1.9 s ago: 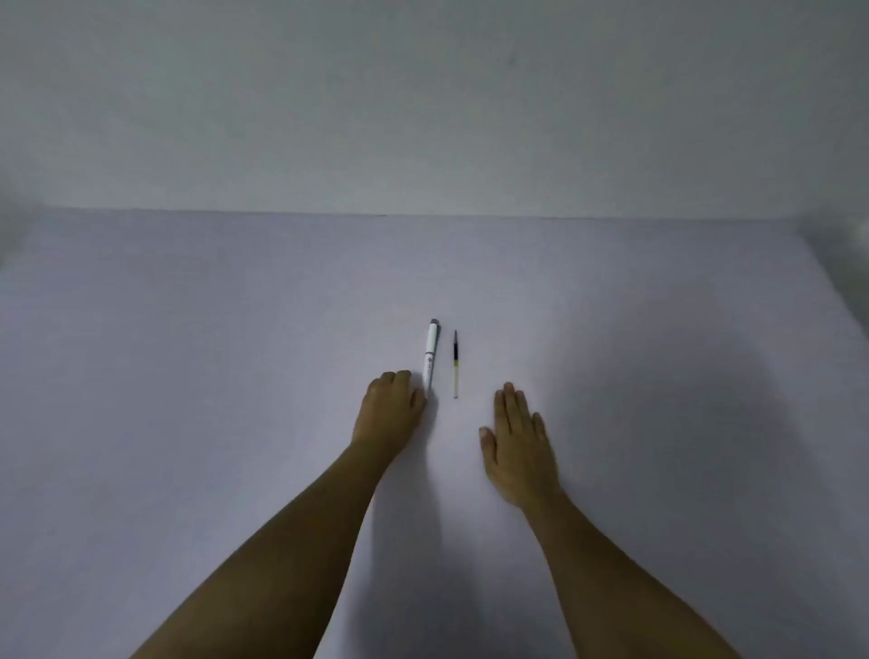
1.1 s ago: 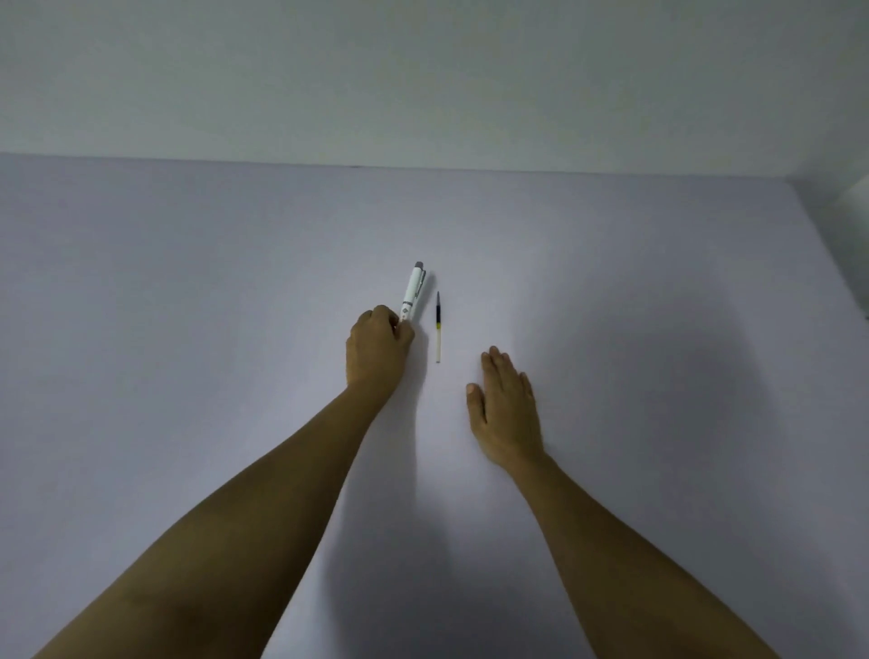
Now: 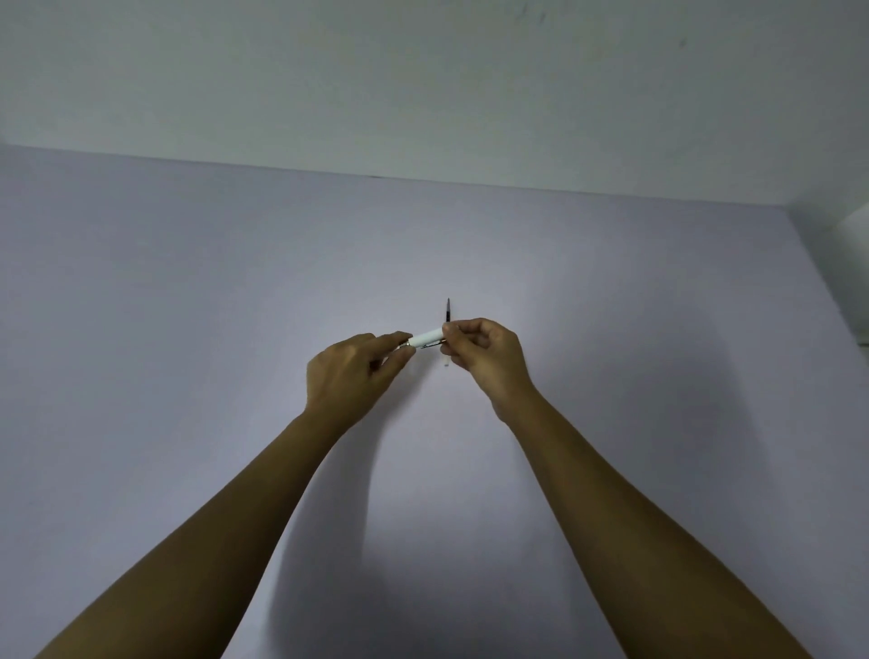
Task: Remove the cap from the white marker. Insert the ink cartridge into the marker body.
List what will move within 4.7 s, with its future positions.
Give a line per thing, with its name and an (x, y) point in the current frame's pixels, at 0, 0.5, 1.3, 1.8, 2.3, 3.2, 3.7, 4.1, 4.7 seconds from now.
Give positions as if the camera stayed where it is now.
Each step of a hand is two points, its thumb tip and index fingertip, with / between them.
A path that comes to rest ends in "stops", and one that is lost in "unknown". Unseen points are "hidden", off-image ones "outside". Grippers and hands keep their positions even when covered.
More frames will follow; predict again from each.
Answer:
white marker body: (389, 346) (383, 348) (406, 342) (426, 331) (425, 316) (423, 304) (424, 299) (426, 302) (420, 313)
white marker cap: (429, 337) (479, 368) stops
silver marker tip: hidden (407, 317) (434, 334) (470, 325) (465, 310) (460, 304) (472, 293) (471, 293) (462, 303)
left hand: (406, 345)/(404, 334) (388, 348)/(389, 344) (403, 346)/(401, 343) (424, 333)/(416, 330) (423, 322)/(416, 315) (419, 307)/(420, 303) (423, 303)/(424, 299) (425, 306)/(429, 303) (420, 316)/(425, 315)
right hand: (449, 326)/(449, 328) (481, 348)/(486, 343) (439, 325)/(435, 318) (450, 332)/(451, 319) (459, 298)/(456, 314) (455, 294)/(458, 305) (453, 295)/(458, 286) (465, 283)/(467, 287) (463, 295)/(467, 301)

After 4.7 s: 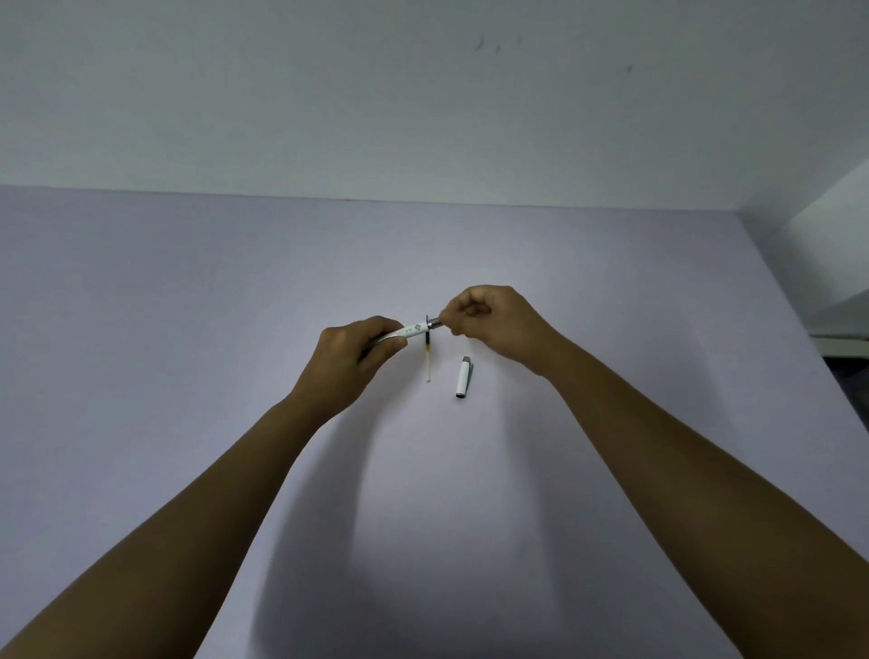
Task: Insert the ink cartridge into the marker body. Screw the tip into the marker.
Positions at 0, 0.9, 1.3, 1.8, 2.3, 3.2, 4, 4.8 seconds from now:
white marker body: (398, 334) (382, 335) (380, 330) (379, 329) (363, 333) (277, 339) (327, 320) (404, 344)
silver marker tip: (439, 322) (485, 316) (484, 375) (474, 378) stops
white ink cartridge: hidden (414, 314) (412, 307) (409, 305) (399, 295) (364, 347) (380, 351) (380, 351)
clear ink cartridge with dark ink: (428, 348) (428, 348) (428, 348) (428, 348) (428, 348) hidden (427, 332) (453, 296)
left hand: (398, 337)/(403, 336) (382, 338)/(384, 345) (380, 332)/(385, 337) (380, 331)/(384, 335) (361, 335)/(363, 341) (279, 343)/(282, 347) (326, 324)/(328, 329) (402, 351)/(399, 350)
right hand: (438, 315)/(443, 320) (477, 323)/(487, 309) (474, 376)/(487, 371) (484, 350)/(492, 353) (427, 281)/(418, 285) (387, 329)/(393, 332) (429, 316)/(431, 310) (465, 280)/(470, 275)

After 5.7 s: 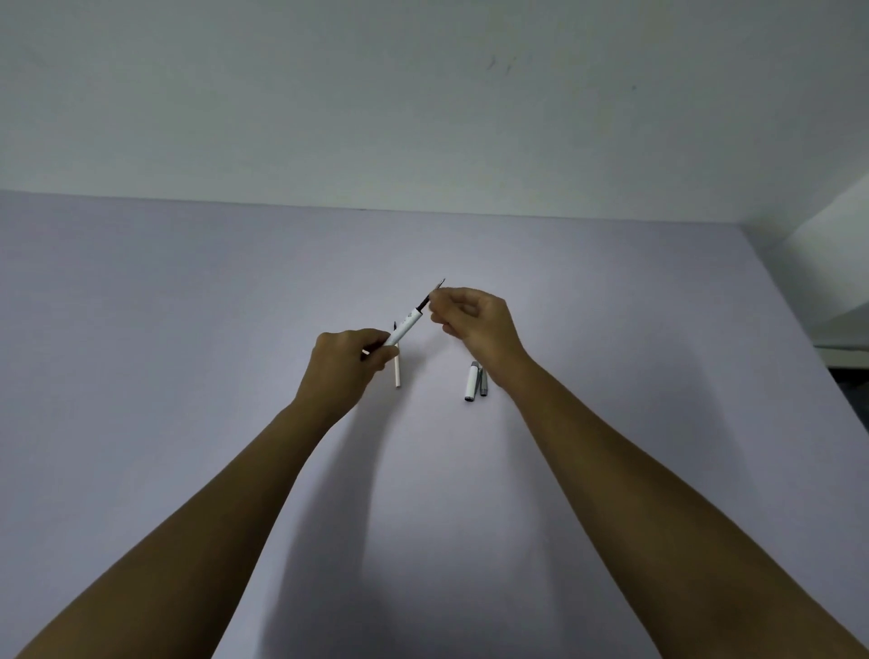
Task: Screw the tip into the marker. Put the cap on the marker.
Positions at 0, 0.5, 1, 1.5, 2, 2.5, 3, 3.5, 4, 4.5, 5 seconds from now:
white marker body: (396, 334) (388, 344) (393, 339) (388, 348) (384, 349) (379, 349) (376, 348) (375, 342) (379, 342) (382, 341) (386, 342)
silver marker tip: (483, 382) (483, 382) (476, 309) (456, 289) (446, 301) (429, 328) (419, 337) (424, 324) (424, 327) stops
clear ink cartridge with dark ink: (425, 302) (417, 311) (422, 308) (419, 320) (419, 323) hidden hidden hidden hidden hidden hidden
left hand: (389, 347)/(387, 350) (383, 354)/(384, 361) (385, 353)/(385, 359) (381, 358)/(381, 358) (377, 359)/(376, 362) (369, 355)/(369, 357) (363, 354)/(364, 354) (361, 352)/(361, 350) (365, 349)/(367, 347) stops
right hand: (438, 295)/(435, 295) (486, 375)/(494, 373) (477, 306)/(477, 303) (461, 288)/(467, 284) (450, 299)/(455, 292) (428, 334)/(435, 329) (423, 330)/(427, 336) (415, 332)/(422, 314) (423, 327)/(430, 327) (424, 331)/(430, 324) (428, 325)/(431, 324)

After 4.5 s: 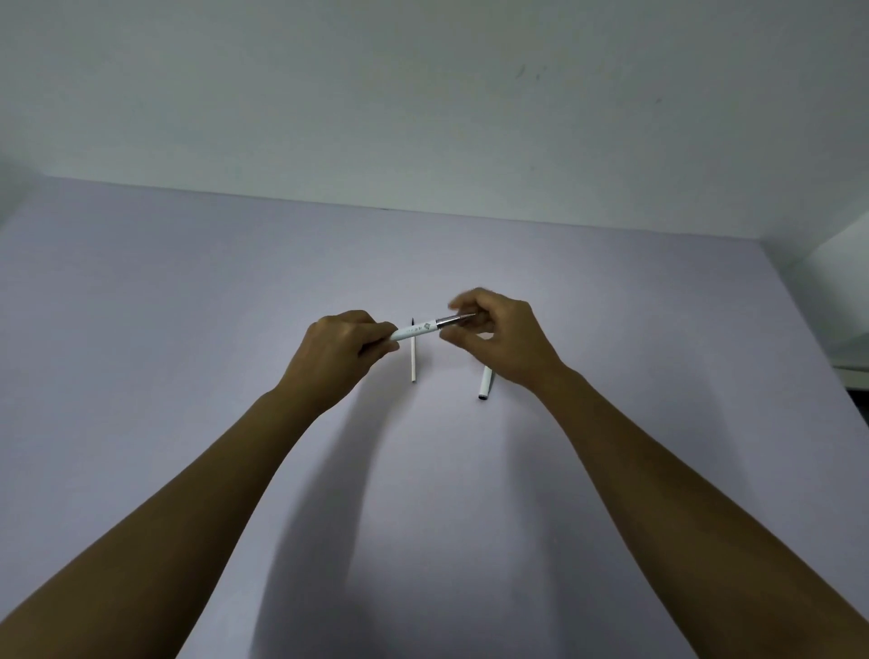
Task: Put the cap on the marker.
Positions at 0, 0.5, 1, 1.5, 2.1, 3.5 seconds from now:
white marker cap: (486, 382) (486, 382) (486, 382) (486, 382) (484, 351) (443, 307)
silver marker tip: (455, 319) (452, 323) (451, 321) (443, 321) (438, 327) hidden
left hand: (391, 340)/(393, 338) (393, 340)/(393, 338) (397, 338)/(397, 335) (380, 344)/(379, 342) (373, 348)/(373, 347) (389, 347)/(379, 352)
right hand: (446, 325)/(452, 319) (451, 319)/(453, 319) (455, 311)/(457, 329) (488, 369)/(501, 361) (479, 347)/(493, 334) (453, 298)/(456, 291)

